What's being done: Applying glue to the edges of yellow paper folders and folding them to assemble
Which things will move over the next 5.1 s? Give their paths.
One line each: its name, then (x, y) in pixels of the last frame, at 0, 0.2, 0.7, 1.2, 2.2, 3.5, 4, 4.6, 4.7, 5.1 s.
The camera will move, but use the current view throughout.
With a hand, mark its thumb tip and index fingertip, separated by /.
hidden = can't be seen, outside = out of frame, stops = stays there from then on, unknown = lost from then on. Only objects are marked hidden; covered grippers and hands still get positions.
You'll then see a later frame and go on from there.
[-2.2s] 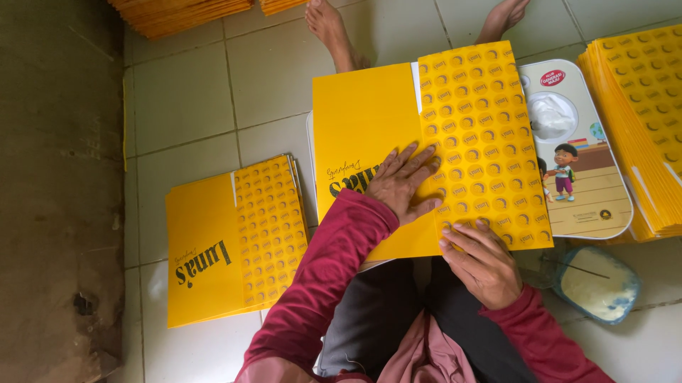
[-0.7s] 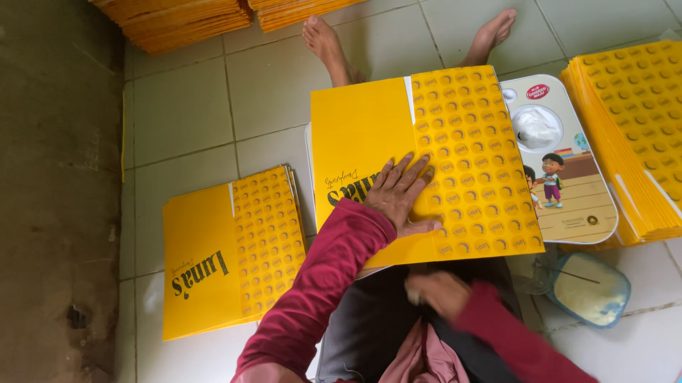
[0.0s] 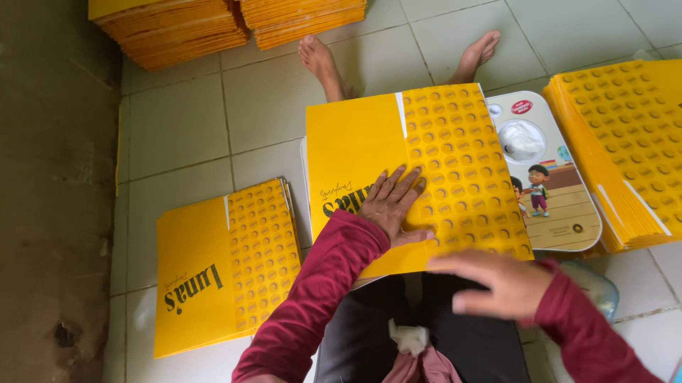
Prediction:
crumpled white wiping tissue: (520, 140) (520, 140) (445, 219) (419, 207) hidden (411, 134) (430, 256) (424, 235) (429, 256) (428, 234)
left hand: (432, 236)/(425, 183) (433, 234)/(425, 185) (434, 235)/(424, 185) (412, 203)/(420, 189) (423, 213)/(416, 161) (424, 214)/(404, 155) (409, 202)/(413, 169) (413, 192)/(412, 166) (413, 191)/(412, 164) (411, 186)/(411, 160)
right hand: (458, 294)/(434, 257) (512, 157)/(520, 147) (460, 222)/(447, 214) (429, 220)/(417, 214) (432, 187)/(419, 182) (428, 160)/(409, 140) (460, 269)/(429, 263) (451, 252)/(423, 245) (446, 273)/(426, 263) (431, 256)/(425, 243)

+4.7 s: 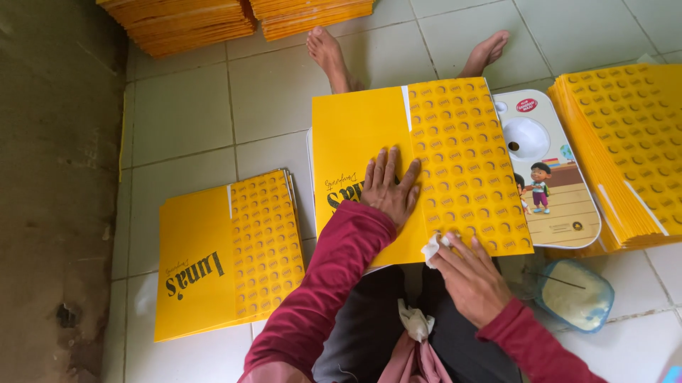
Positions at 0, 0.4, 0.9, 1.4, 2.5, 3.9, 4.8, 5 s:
crumpled white wiping tissue: (434, 249) (433, 229) (432, 223) (418, 142) (411, 125) (444, 260) (522, 142) (522, 142)
left hand: (419, 186)/(418, 160) (416, 182)/(417, 156) (428, 187)/(418, 156) (432, 190)/(411, 149) (428, 182)/(406, 145) (425, 182)/(413, 152) (346, 247)/(307, 218) (341, 254)/(312, 230)
right hand: (449, 268)/(430, 257) (435, 251)/(429, 238) (435, 251)/(428, 235) (427, 169)/(415, 157) (417, 143)/(409, 136) (451, 275)/(448, 274) (544, 153)/(551, 136) (519, 200)/(524, 185)

